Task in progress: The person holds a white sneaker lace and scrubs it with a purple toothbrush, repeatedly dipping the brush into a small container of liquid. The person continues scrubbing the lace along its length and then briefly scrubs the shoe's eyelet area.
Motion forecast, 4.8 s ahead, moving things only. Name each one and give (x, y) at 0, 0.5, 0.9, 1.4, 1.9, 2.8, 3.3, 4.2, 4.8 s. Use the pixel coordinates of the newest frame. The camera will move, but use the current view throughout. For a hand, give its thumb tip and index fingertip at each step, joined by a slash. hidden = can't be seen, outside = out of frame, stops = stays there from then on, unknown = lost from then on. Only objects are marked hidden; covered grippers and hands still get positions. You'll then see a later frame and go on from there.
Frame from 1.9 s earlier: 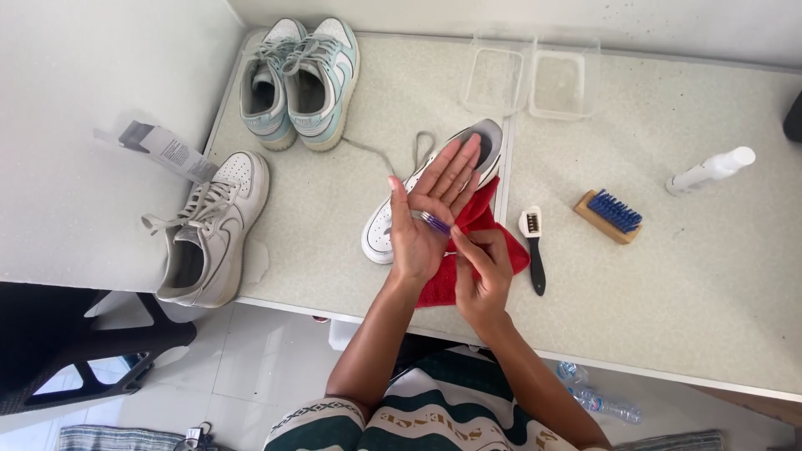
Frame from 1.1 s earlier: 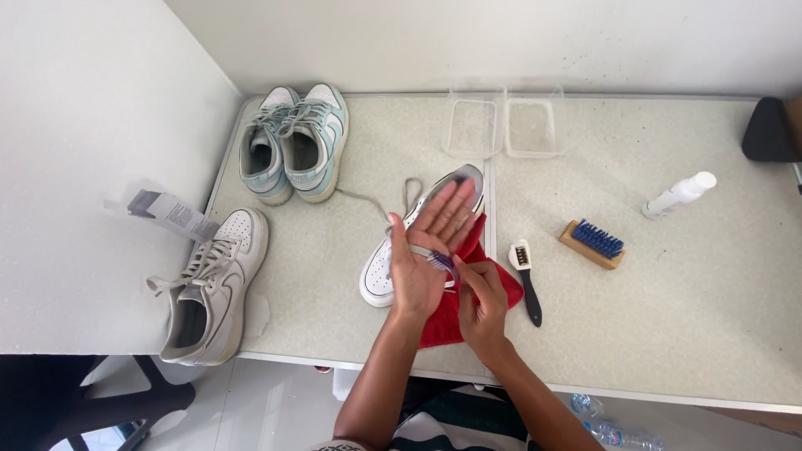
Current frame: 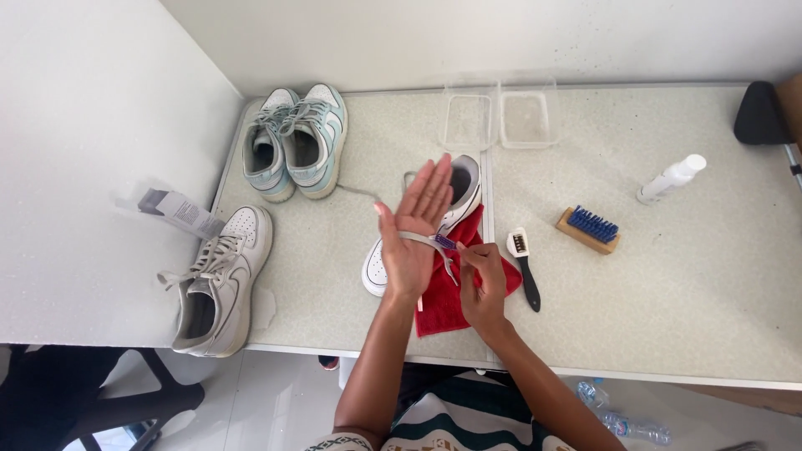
purple toothbrush: (455, 247) (446, 253) (452, 258) (448, 259) (531, 123) (522, 142) (529, 191) (488, 273) (482, 248)
off-white flat shoelace: (415, 237) (412, 240) (421, 241) (404, 240) (403, 249) (399, 245) (400, 236) (403, 216) (408, 219)
left hand: (372, 206)/(431, 160) (376, 211)/(430, 171) (385, 211)/(446, 174) (361, 210)/(421, 171) (360, 216)/(418, 181) (360, 210)/(417, 179) (363, 200)/(418, 175) (368, 168)/(432, 153) (374, 171)/(432, 152)
right hand: (466, 258)/(452, 249) (457, 263)/(445, 251) (461, 269)/(449, 261) (458, 272)/(447, 260) (539, 144)/(531, 127) (528, 162)/(523, 144) (534, 202)/(526, 190) (498, 284)/(491, 279) (487, 255)/(481, 246)

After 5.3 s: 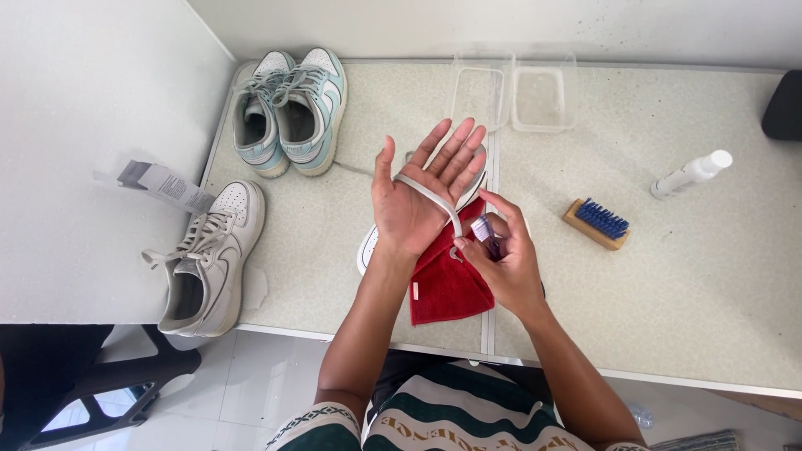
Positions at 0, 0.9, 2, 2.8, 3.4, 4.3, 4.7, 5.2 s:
purple toothbrush: (491, 246) (451, 228) (447, 225) (462, 239) (452, 231) (461, 239) stops
off-white flat shoelace: (424, 190) (421, 212) (414, 212) stops
left hand: (388, 138)/(451, 120) (400, 179)/(467, 149) (372, 191)/(460, 146) (345, 186)/(434, 139) (365, 192)/(449, 150) (349, 192)/(439, 142) (359, 192)/(443, 141) (352, 191)/(432, 136)
right hand: (458, 244)/(482, 192) (469, 245)/(452, 221) (471, 239)/(448, 224) (479, 246)/(458, 229) (475, 244)/(454, 228) (480, 249)/(460, 230) (482, 251)/(463, 231) (482, 256)/(465, 235)

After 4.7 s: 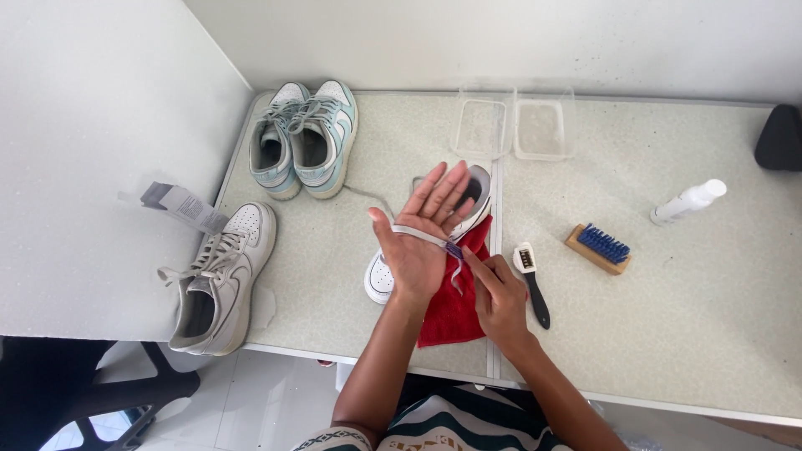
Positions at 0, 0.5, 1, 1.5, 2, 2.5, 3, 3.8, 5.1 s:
purple toothbrush: (462, 257) (462, 260) (447, 250) (472, 254) (479, 264) (494, 281) (470, 255) (440, 251) (447, 265)
off-white flat shoelace: (416, 233) (412, 229) (415, 236) (412, 230) (425, 237) (421, 236) (414, 234) (409, 239) (399, 237)
left hand: (362, 211)/(443, 164) (356, 209)/(433, 160) (368, 221)/(450, 172) (355, 216)/(429, 161) (376, 216)/(449, 173) (353, 201)/(433, 159) (355, 202)/(440, 160) (368, 219)/(450, 176) (334, 237)/(413, 168)
right hand: (480, 271)/(463, 251) (481, 275)/(464, 255) (468, 266)/(448, 248) (485, 271)/(471, 249) (474, 262)/(491, 226) (476, 276)/(499, 229) (486, 270)/(471, 241) (462, 262)/(440, 243) (469, 276)/(448, 260)

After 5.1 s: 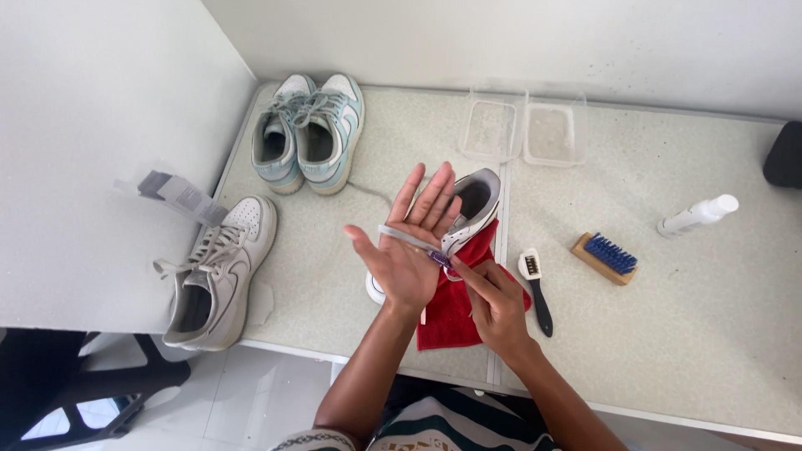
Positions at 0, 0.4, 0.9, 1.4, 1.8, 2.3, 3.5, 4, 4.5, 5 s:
purple toothbrush: (450, 266) (450, 253) (454, 259) (452, 255) (446, 257) (474, 274) (437, 255) (439, 257) (437, 247) (450, 265)
off-white flat shoelace: (405, 237) (416, 238) (412, 239) (416, 239) (413, 231) (425, 239) (410, 241) (403, 234) stops
left hand: (338, 234)/(422, 166) (378, 234)/(451, 178) (353, 227)/(433, 169) (371, 221)/(448, 178) (364, 209)/(438, 171) (388, 203)/(437, 170) (392, 206)/(433, 175) (372, 195)/(413, 164) (375, 191)/(427, 158) (363, 182)/(406, 149)
right hand: (472, 278)/(452, 261) (472, 269)/(454, 250) (475, 272)/(456, 255) (471, 266)/(452, 249) (464, 272)/(446, 253) (457, 271)/(462, 232) (452, 269)/(438, 250) (456, 276)/(441, 253) (452, 262)/(438, 239) (461, 280)/(451, 259)

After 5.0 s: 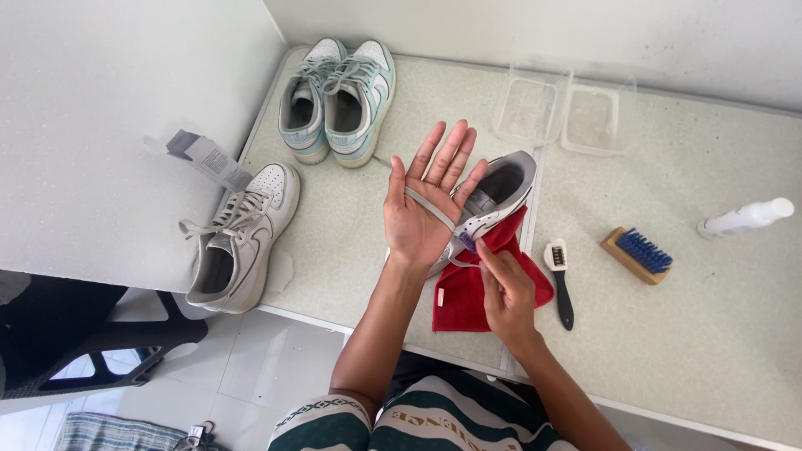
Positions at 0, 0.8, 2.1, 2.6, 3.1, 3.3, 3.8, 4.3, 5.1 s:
purple toothbrush: (475, 249) (474, 258) (467, 234) (613, 139) (586, 119) (586, 119) (589, 125) (599, 119) (594, 134)
off-white flat shoelace: (431, 208) (431, 206) (445, 216) (447, 231) (440, 230) (439, 231) (435, 231) (435, 232) (446, 223)
left hand: (395, 156)/(443, 123) (399, 154)/(444, 124) (431, 184)/(481, 149) (414, 189)/(456, 153) (408, 187)/(449, 153) (406, 188)/(447, 154) (404, 188)/(443, 154) (403, 191)/(439, 157) (413, 178)/(450, 145)
right hand: (485, 266)/(477, 243) (482, 279)/(475, 255) (485, 254)/(470, 230) (618, 159)/(611, 137) (590, 125)/(584, 125) (592, 124)/(585, 123) (597, 130)/(589, 130) (605, 127)/(599, 120) (596, 159)/(593, 135)

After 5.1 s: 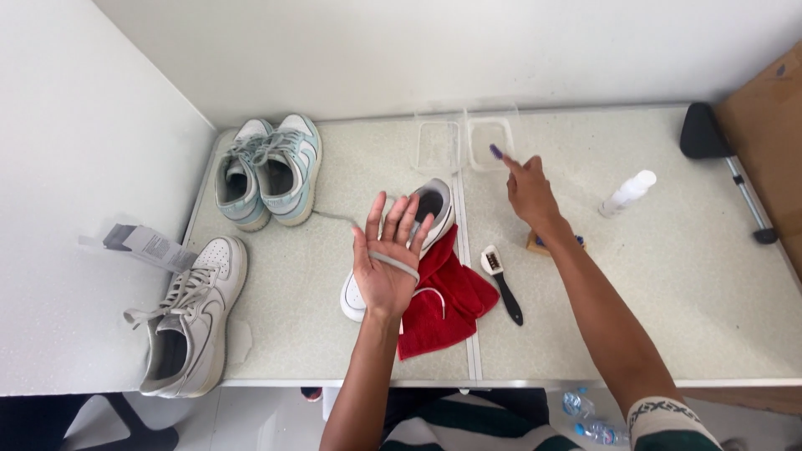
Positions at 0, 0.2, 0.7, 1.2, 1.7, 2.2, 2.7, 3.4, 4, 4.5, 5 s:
purple toothbrush: (505, 159) (506, 155) (451, 271) (451, 276) (456, 263) (471, 274) (470, 257) (425, 257) (420, 254) (432, 261) (421, 265)
off-white flat shoelace: (392, 262) (392, 242) (388, 241) (395, 240) (400, 244) (404, 250) (402, 240) (396, 243) (394, 242) (395, 245) (391, 251)
left hand: (353, 228)/(380, 193) (351, 207)/(380, 172) (351, 200)/(381, 170) (359, 203)/(390, 172) (363, 207)/(391, 177) (368, 203)/(392, 175) (371, 203)/(400, 172) (363, 212)/(400, 172) (370, 216)/(407, 173) (356, 217)/(388, 174) (356, 225)/(392, 179)
right hand: (512, 178)/(505, 160) (517, 178)/(510, 157) (469, 287)/(454, 271) (468, 288)/(451, 275) (425, 277)/(442, 233) (441, 283)/(452, 237) (467, 264)/(461, 234) (446, 268)/(421, 255) (441, 265)/(416, 249) (456, 275)/(431, 259) (440, 277)/(417, 264)

